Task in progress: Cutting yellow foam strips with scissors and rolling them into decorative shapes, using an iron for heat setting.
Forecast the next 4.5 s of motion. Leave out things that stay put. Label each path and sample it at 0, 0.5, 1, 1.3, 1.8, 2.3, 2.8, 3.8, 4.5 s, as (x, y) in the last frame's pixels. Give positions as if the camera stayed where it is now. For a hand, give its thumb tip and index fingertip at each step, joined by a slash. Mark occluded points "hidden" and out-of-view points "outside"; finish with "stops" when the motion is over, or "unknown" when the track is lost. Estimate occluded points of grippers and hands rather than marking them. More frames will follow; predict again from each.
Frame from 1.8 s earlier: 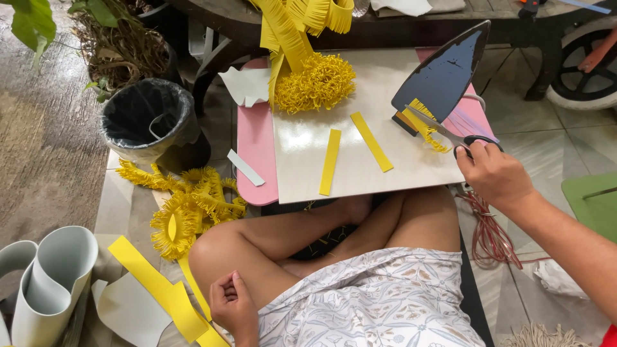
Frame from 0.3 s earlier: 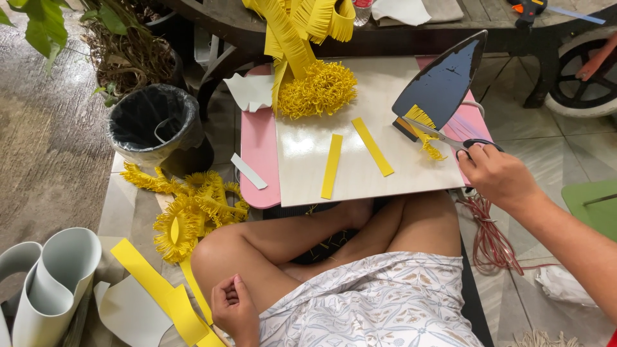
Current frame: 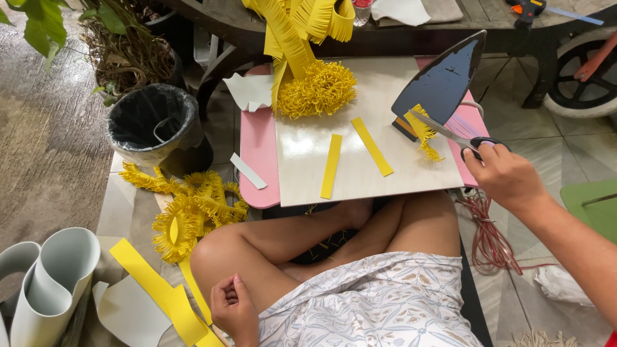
black-handled scissors: (455, 139) (452, 137) (452, 136) (452, 137) (448, 138) (395, 159) (378, 160) stops
curled yellow fringed foam strip: (423, 131) (421, 132) (421, 131) (423, 130) (423, 129) (351, 159) (339, 177) (329, 198) (332, 201)
left hand: (235, 278)/(235, 280) (235, 278)/(236, 279) (249, 270)/(251, 271) (359, 205)/(358, 208) (423, 149)/(413, 144) (355, 167)/(346, 168) (347, 199)/(338, 191) (313, 174)/(316, 188) (319, 174)/(319, 187)
right hand: (488, 151)/(475, 156) (474, 146)/(471, 158) (475, 146)/(468, 154) (466, 151)/(463, 156) (464, 157)/(463, 155) (405, 174)/(407, 171) (323, 168)/(332, 162) (317, 161)/(326, 177) (323, 158)/(324, 177)

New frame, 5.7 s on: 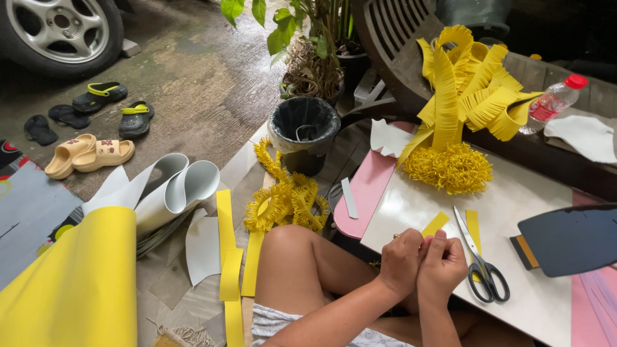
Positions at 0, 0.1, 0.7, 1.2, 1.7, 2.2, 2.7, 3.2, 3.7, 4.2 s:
curled yellow fringed foam strip: hidden hidden hidden (440, 229) (455, 216) (452, 220) (456, 229) (438, 245) (448, 239) (456, 236)
left hand: (430, 239)/(416, 249) (433, 237)/(420, 248) (484, 226)/(466, 230) (425, 194)/(426, 211) (452, 215)/(442, 232) (450, 220)/(439, 233) (448, 227)/(442, 241) (424, 213)/(427, 226) (426, 219)/(432, 232) (449, 241)/(439, 252)
right hand: (441, 230)/(433, 255) (445, 230)/(437, 253) (498, 213)/(481, 238) (507, 218)/(465, 214) (468, 207)/(459, 228) (467, 229)/(462, 244) (459, 211)/(456, 233) (515, 241)/(476, 245) (435, 237)/(447, 242) (457, 235)/(455, 258)

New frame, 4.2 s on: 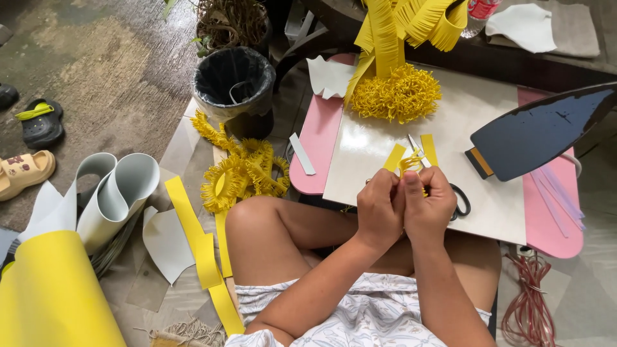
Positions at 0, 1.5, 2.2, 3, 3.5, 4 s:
curled yellow fringed foam strip: (411, 172) (408, 216) (391, 190) (396, 192) (403, 187) (404, 191)
left hand: (404, 179)/(397, 192) (404, 186)/(402, 194) (397, 169)/(401, 171) (371, 167)/(382, 181) (386, 178)/(408, 189) (389, 181)/(411, 193)
right hand: (410, 171)/(414, 193) (414, 176)/(422, 191) (464, 185)/(446, 187) (410, 188)/(407, 197) (407, 188)/(410, 201) (410, 187)/(422, 198)

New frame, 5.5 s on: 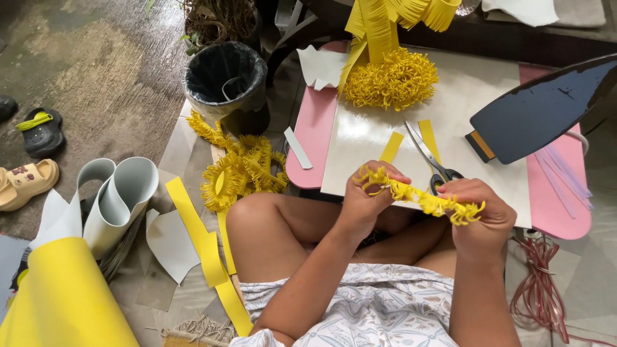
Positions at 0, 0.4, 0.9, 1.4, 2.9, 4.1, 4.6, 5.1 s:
curled yellow fringed foam strip: (418, 196) (422, 188) (420, 184) (423, 181) (428, 176) (406, 180) (412, 195) (225, 177)
left hand: (399, 189)/(396, 181) (407, 193)/(401, 175) (406, 182)/(387, 179) (401, 179)/(397, 172) (376, 184)/(386, 140) (385, 175)/(395, 167) (384, 188)/(393, 180) (221, 174)/(222, 162)
right hand: (445, 204)/(449, 199) (454, 196)/(456, 190) (449, 195)/(452, 192) (454, 194)/(456, 192) (455, 185)/(459, 185) (428, 189)/(437, 189) (445, 198)/(459, 196) (478, 193)/(485, 184)

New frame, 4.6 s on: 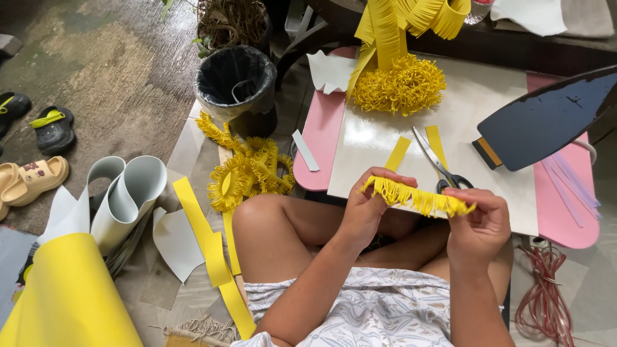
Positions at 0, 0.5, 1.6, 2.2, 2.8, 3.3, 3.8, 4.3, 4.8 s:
black-handled scissors: (443, 171) (443, 171) (443, 171) (443, 171) (443, 171) (443, 171) (443, 171) (448, 177) (467, 211)
curled yellow fringed foam strip: (417, 198) (233, 176) hidden hidden hidden hidden hidden hidden hidden
wide yellow fringed foam strip: hidden hidden outside outside outside outside (366, 143) (376, 171) (410, 169)
left hand: (390, 190)/(398, 182) (228, 173)/(230, 162) (434, 11)/outside outside outside outside/(455, 7) (379, 153)/(365, 149) (378, 183)/(375, 169) (411, 176)/(408, 161)
right hand: (450, 202)/(464, 200) (483, 199)/(490, 190) unknown

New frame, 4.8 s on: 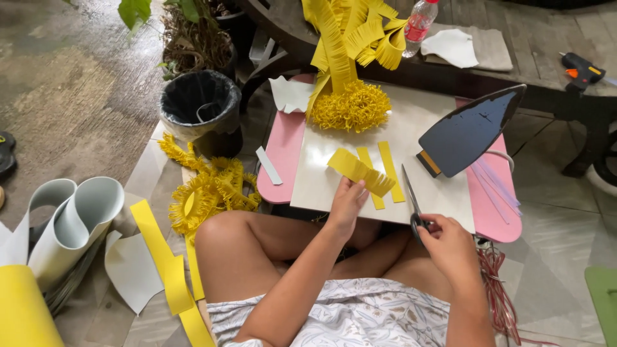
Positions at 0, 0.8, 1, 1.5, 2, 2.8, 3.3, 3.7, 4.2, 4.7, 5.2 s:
black-handled scissors: (416, 211) (466, 232) (491, 235) (466, 201) (466, 202) (460, 196) (464, 197) stops
wide yellow fringed foam strip: (362, 172) (390, 144) (411, 146) (414, 144) (418, 142) (422, 145) (423, 146) (423, 144) stops
left hand: (363, 179)/(361, 166) (396, 158)/(392, 158) (411, 160)/(411, 161) (417, 158)/(414, 158) (407, 148)/(400, 149) (411, 152)/(404, 151) (411, 150)/(405, 152) (413, 147)/(406, 143) stops
right hand: (417, 229)/(420, 217) (476, 255)/(472, 233) (499, 261)/(499, 239) (474, 221)/(473, 211) (477, 219)/(478, 207) (477, 209)/(478, 203) (483, 211)/(484, 204) (485, 212)/(486, 206) (483, 211)/(484, 207) (482, 211)/(486, 213) (483, 211)/(489, 211)

